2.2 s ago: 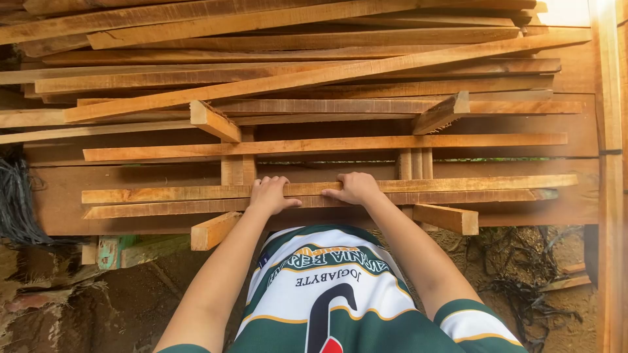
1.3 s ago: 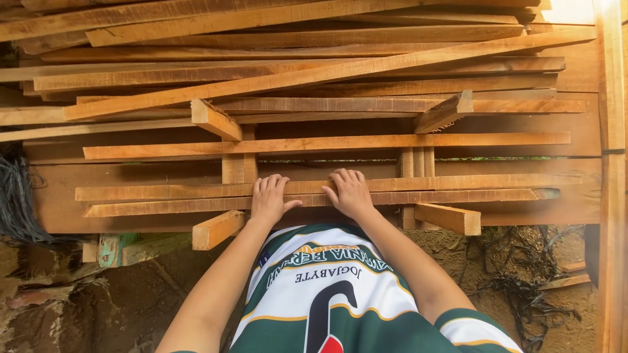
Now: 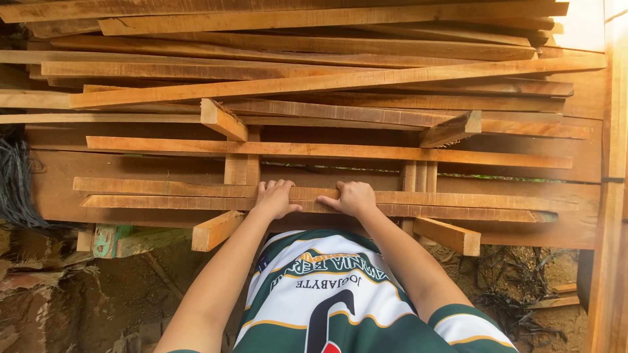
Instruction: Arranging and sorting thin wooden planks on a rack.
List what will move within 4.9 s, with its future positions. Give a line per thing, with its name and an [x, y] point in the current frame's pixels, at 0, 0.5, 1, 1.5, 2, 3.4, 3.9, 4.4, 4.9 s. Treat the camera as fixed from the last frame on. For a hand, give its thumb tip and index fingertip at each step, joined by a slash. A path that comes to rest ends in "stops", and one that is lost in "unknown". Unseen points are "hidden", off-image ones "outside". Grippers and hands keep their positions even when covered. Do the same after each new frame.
golden orange plank: [336, 80] [336, 80] [335, 79] [330, 147] [320, 184] [325, 181] [323, 182] [327, 178] [327, 178]
reddish-brown plank: [329, 151] [329, 151] [329, 151] [329, 151] [329, 151] [329, 151] [329, 151] [330, 150] [333, 168]
left hand: [299, 209]/[292, 187] [325, 151]/[320, 137] [296, 91]/[295, 71] [286, 160]/[285, 136] [286, 194]/[287, 178] [308, 215]/[289, 182] [310, 214]/[291, 173] [312, 209]/[293, 171] [313, 210]/[299, 172]
right hand: [320, 201]/[342, 195] [352, 118]/[358, 112] [373, 92]/[377, 69] [380, 161]/[387, 137] [351, 194]/[354, 178] [335, 183]/[339, 174] [321, 186]/[341, 180] [322, 147]/[335, 133] [320, 168]/[333, 163]

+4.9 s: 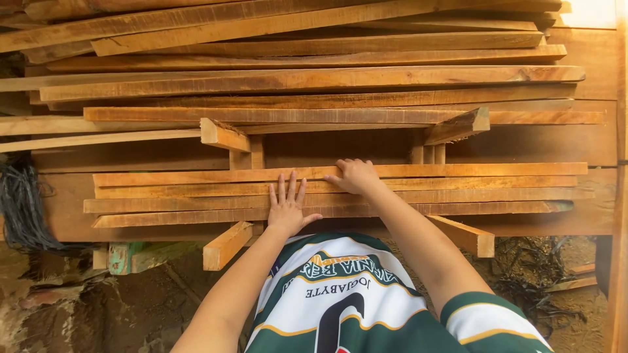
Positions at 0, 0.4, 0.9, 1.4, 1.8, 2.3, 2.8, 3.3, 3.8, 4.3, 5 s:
left hand: [321, 217]/[304, 179] [320, 217]/[303, 179] [319, 217]/[301, 179] [320, 217]/[302, 178] [319, 217]/[301, 177] [302, 221]/[302, 178] [302, 220]/[302, 178] [308, 220]/[302, 178] [303, 223]/[306, 171] [295, 214]/[306, 180] [289, 175]/[273, 174]
right hand: [325, 174]/[338, 168] [326, 171]/[337, 160] [318, 170]/[332, 170] [312, 178]/[333, 175] [308, 176]/[333, 174] [308, 176]/[334, 174] [310, 176]/[334, 173] [350, 175]/[365, 167] [346, 180]/[361, 169] stops

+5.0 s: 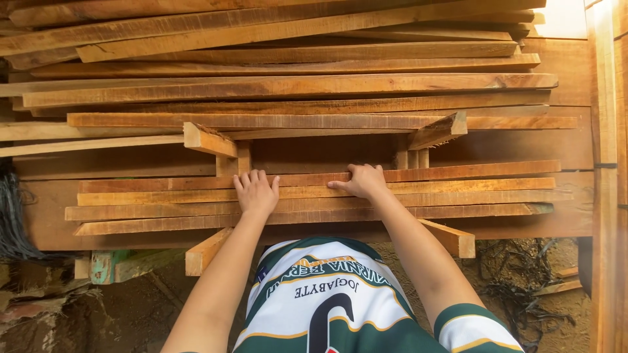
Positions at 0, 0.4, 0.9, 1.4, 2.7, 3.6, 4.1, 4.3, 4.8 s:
gray-brown saw-marked plank: [322, 122] [322, 122] [324, 121] [313, 78] [313, 68] stops
long pale beige plank: [44, 131] [44, 131] [44, 131] [44, 131] [290, 116] [309, 58] [316, 83] [318, 95] [302, 192]
long pale yellow plank: [278, 134] [278, 134] [278, 134] [278, 134] [289, 136] [309, 89] [290, 130] stops
left hand: [277, 179]/[262, 178] [282, 178]/[275, 173] [280, 139]/[271, 115] [265, 92]/[263, 69] [261, 124]/[268, 114] [276, 90]/[285, 65] [289, 93]/[292, 84] [303, 106]/[284, 84] [301, 201]/[295, 183]
right hand: [328, 184]/[348, 176] [328, 182]/[348, 173] [352, 140]/[364, 115] [365, 89]/[364, 69] [351, 119]/[337, 108] [374, 83]/[363, 50] [339, 104]/[339, 86] [353, 113]/[355, 95] [342, 201]/[348, 183]

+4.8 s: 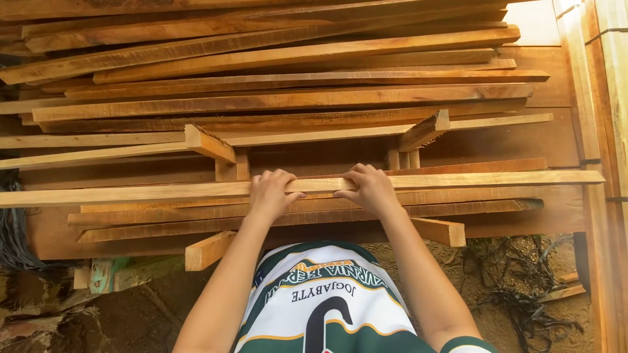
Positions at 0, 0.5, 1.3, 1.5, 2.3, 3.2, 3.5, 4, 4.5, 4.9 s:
long pale beige plank: [299, 184] [297, 200] [304, 220] [306, 221] [307, 220] [301, 220] stops
left hand: [299, 198]/[294, 181] [292, 208]/[289, 193] [291, 231]/[288, 214] stops
right hand: [339, 195]/[345, 178] [344, 206]/[345, 190] [348, 226]/[349, 210] [347, 226]/[349, 210] [345, 223]/[348, 212] [341, 226]/[340, 209] stops

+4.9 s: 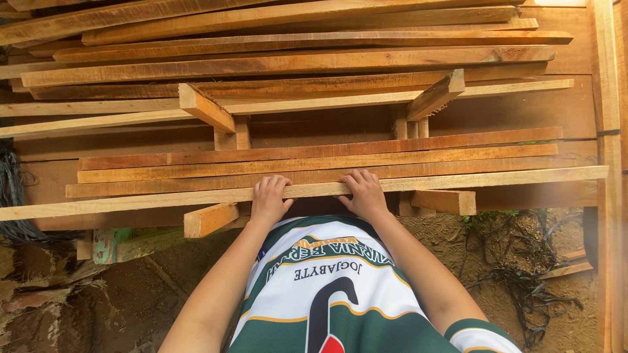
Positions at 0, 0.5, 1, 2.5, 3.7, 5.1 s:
long pale yellow plank: [289, 105] [289, 105] [289, 105] [289, 105] [297, 98] [304, 163]
left hand: [290, 202]/[289, 187] [291, 201]/[289, 187] [291, 201]/[289, 184] [293, 200]/[294, 184] [274, 117]/[267, 97] [300, 176]/[295, 159]
right hand: [341, 198]/[342, 181] [341, 197]/[342, 181] [340, 197]/[343, 178] [330, 187]/[336, 178] [326, 109]/[330, 89] [327, 174]/[331, 157]

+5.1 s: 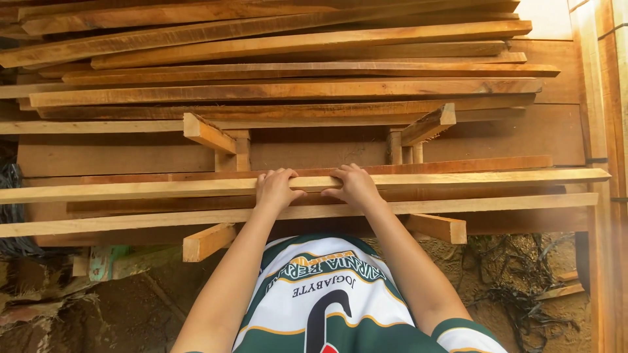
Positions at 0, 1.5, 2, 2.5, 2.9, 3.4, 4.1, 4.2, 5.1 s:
long pale yellow plank: [304, 183] [310, 198] [306, 200] [304, 195] [307, 194] [310, 198] [313, 196] [313, 196] [307, 191]
left hand: [300, 195]/[295, 179] [296, 209]/[293, 191] [293, 208]/[288, 195] [297, 207]/[292, 190] [301, 208]/[294, 188] [295, 219]/[294, 188] [297, 217]/[295, 188] [297, 218]/[295, 189] [260, 96]/[258, 120]
right hand: [326, 194]/[331, 177] [327, 204]/[335, 190] [323, 206]/[330, 192] [323, 204]/[325, 188] [322, 200]/[325, 186] [322, 218]/[323, 187] [317, 216]/[324, 187] [318, 211]/[325, 185] [361, 96]/[368, 117]

